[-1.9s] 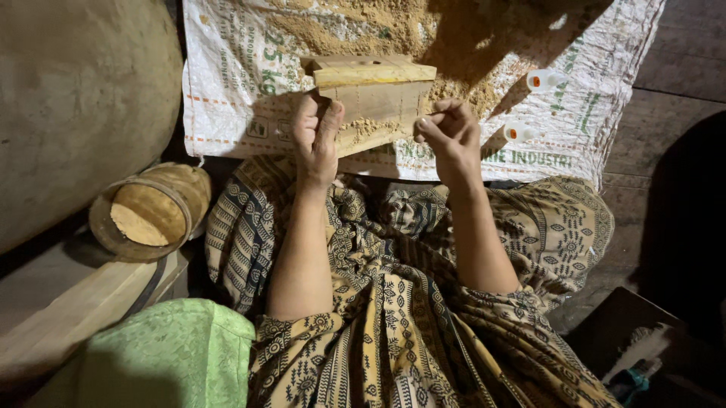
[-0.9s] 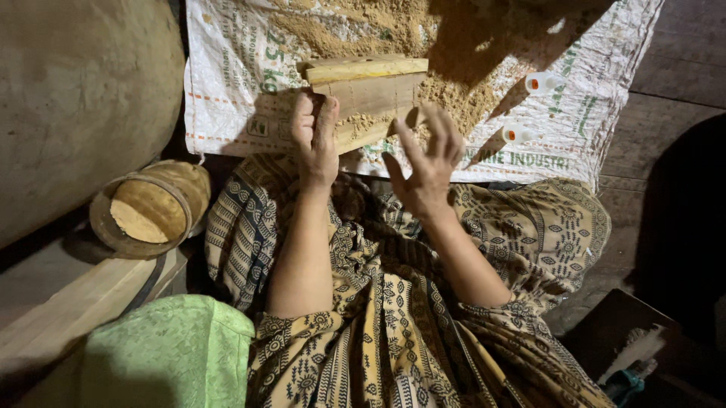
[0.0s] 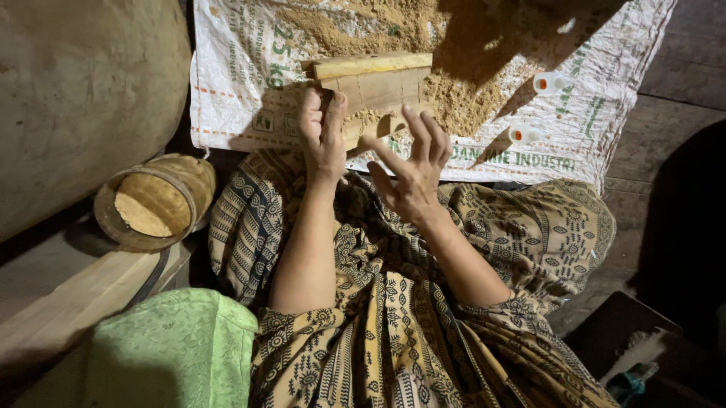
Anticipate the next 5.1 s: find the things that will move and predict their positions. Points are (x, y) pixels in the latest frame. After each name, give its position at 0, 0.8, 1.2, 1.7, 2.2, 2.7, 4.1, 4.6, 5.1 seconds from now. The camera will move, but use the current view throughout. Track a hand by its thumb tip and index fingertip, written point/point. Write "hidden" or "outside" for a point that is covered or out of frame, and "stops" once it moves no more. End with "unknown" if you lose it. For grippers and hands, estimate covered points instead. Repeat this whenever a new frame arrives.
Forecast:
tapered wooden box: (372, 97) (381, 106) (377, 120) (303, 181) (349, 131) (379, 103) (392, 110) stops
left hand: (339, 89)/(346, 102) (366, 91)/(369, 105) (351, 110)/(355, 112) (276, 186)/(280, 199) (316, 129)/(319, 129) (344, 93)/(345, 112) (356, 100)/(355, 116) stops
right hand: (370, 154)/(365, 131) (372, 117)/(390, 91) (377, 152)/(412, 103) (363, 171)/(365, 167) (420, 138)/(421, 138) (385, 138)/(388, 134) (414, 143)/(458, 97) (437, 127)/(461, 94) (393, 149)/(447, 94)

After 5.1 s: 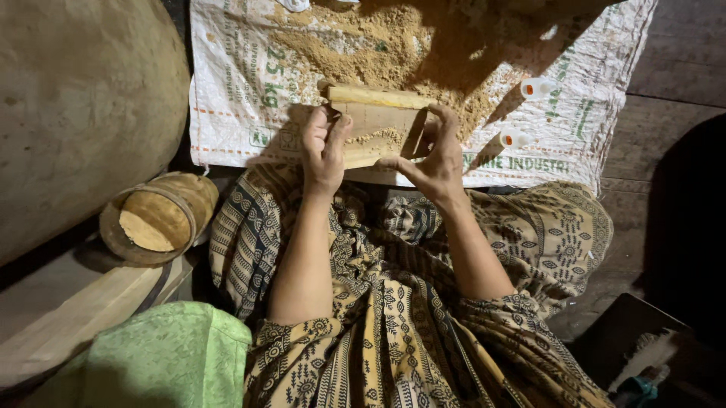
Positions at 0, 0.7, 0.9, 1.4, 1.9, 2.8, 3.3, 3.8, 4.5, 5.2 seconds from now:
tapered wooden box: (375, 125) (381, 124) (373, 121) (373, 120) (376, 121) (372, 119) (366, 117) (363, 114) (370, 114) (376, 114)
left hand: (344, 118)/(346, 128) (343, 116)/(344, 129) (335, 116)/(339, 126) (335, 113)/(341, 121) (343, 117)/(346, 128) (332, 116)/(338, 119) (330, 114)/(335, 123) (326, 109)/(331, 121) (337, 108)/(340, 117) (345, 109)/(348, 117)
right hand: (383, 161)/(431, 107) (421, 128)/(445, 101) (438, 128)/(437, 121) (432, 140)/(434, 137) (419, 143)/(431, 130) (423, 146)/(436, 124) (402, 153)/(391, 137) (434, 136)/(432, 136) (386, 141)/(387, 149) (360, 164)/(352, 154)

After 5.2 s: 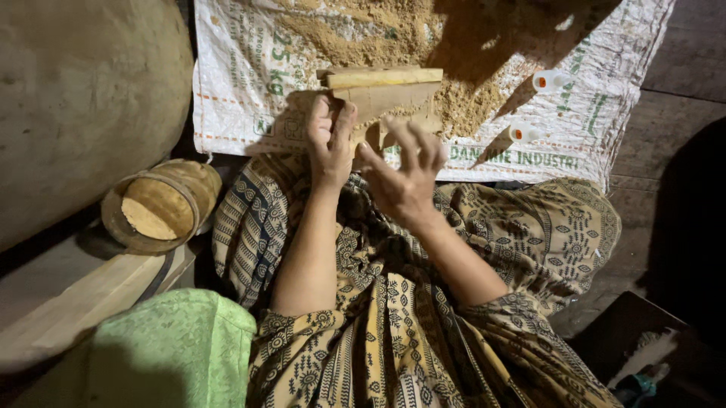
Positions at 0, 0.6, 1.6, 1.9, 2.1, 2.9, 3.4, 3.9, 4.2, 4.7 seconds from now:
small white plastic glue bottle: (524, 134) (524, 134) (524, 134) (524, 134) (527, 135) (393, 175) (375, 182) (368, 183) (368, 183) (379, 179)
left hand: (352, 100)/(356, 108) (363, 110)/(366, 103) (355, 100)/(351, 105) (356, 107)/(352, 111) (354, 107)/(350, 111) (343, 105)/(341, 105) (346, 101)/(343, 106) (343, 103)/(342, 111) stops
right hand: (366, 157)/(359, 146) (375, 126)/(407, 85) (484, 127)/(505, 120) (502, 130)/(550, 135) (515, 129)/(533, 127) (396, 178)/(401, 161) (383, 181)/(382, 170) (379, 183)/(376, 176) (380, 183)/(377, 178) (386, 179)/(384, 172)

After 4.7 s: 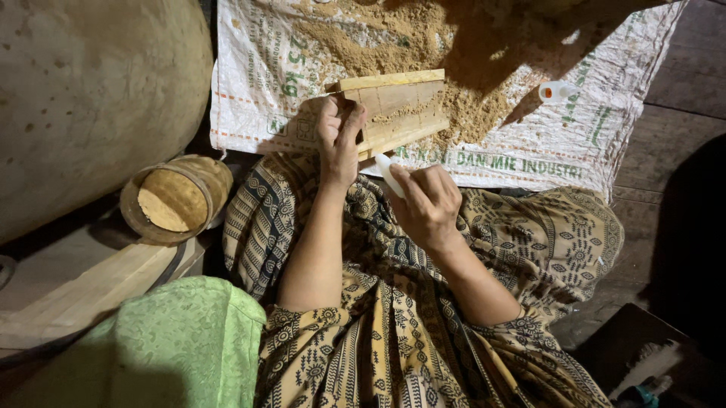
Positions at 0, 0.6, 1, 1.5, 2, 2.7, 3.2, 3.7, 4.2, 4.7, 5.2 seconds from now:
tapered wooden box: (391, 112) (393, 111) (392, 112) (395, 112) (391, 113) (393, 116) (347, 128) (331, 113) (326, 89) (335, 116) (317, 96)
small white plastic glue bottle: (391, 176) (409, 168) (419, 163) (433, 158) (447, 155) (475, 151) (540, 136) (555, 140) (555, 133) (556, 133) (559, 142)
left hand: (359, 107)/(355, 112) (361, 104)/(356, 111) (360, 105)/(355, 109) (360, 104)/(356, 109) (360, 105)/(355, 111) (360, 104)/(356, 108) (342, 135)/(336, 137) (351, 106)/(341, 94) (342, 88)/(321, 66) (336, 83)/(300, 62) (309, 114)/(304, 106)
right hand: (395, 179)/(394, 172) (412, 172)/(413, 166) (420, 168)/(422, 162) (432, 163)/(434, 158) (443, 157)/(445, 152) (467, 150)/(472, 146) (516, 138)/(533, 126) (520, 134)/(535, 129) (522, 124)/(540, 123) stops

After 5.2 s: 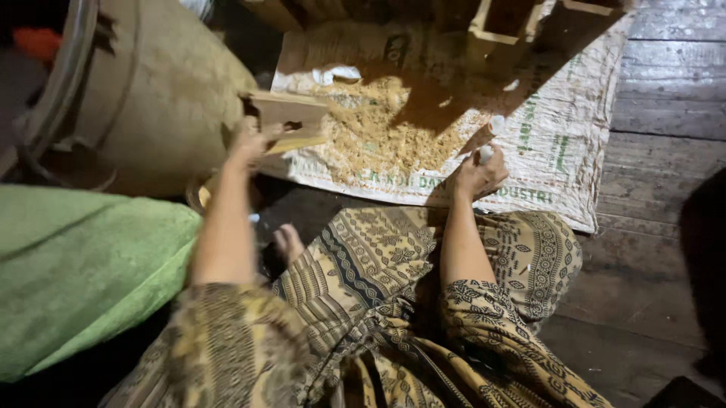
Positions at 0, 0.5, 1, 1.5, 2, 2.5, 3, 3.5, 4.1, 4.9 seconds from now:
tapered wooden box: (284, 121) (278, 107) (306, 114) (315, 127) (312, 123) (329, 122) (339, 130) (346, 131) (349, 135) (349, 136)
small white plastic glue bottle: (485, 154) (469, 142) (407, 90) stops
left hand: (274, 130)/(278, 129) (273, 155)/(267, 136) (306, 150)/(295, 137) (296, 145)/(299, 145) (306, 145)/(299, 135) (319, 145)/(313, 133) (319, 151)/(315, 137) (342, 155)/(324, 143) (341, 160)/(326, 146) (342, 163)/(329, 149)
right hand: (478, 152)/(491, 146) (464, 148)/(479, 137) (376, 136)/(370, 130) (346, 132)/(347, 128) (389, 124)/(389, 119) (380, 122)/(381, 125) (363, 141)/(374, 124) (369, 140)/(380, 127) (377, 135)/(382, 126) (426, 139)/(423, 133)

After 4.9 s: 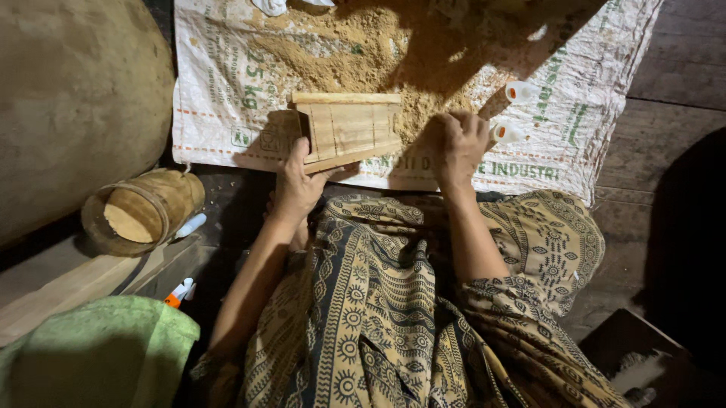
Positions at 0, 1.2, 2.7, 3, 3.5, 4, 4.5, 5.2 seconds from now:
right hand: (439, 124)/(439, 119) (365, 164)/(370, 144) (346, 182)/(349, 158) (350, 179)/(351, 152) (346, 177)/(345, 151) (452, 126)/(451, 112) (423, 119)/(424, 133) (325, 186)/(324, 164)

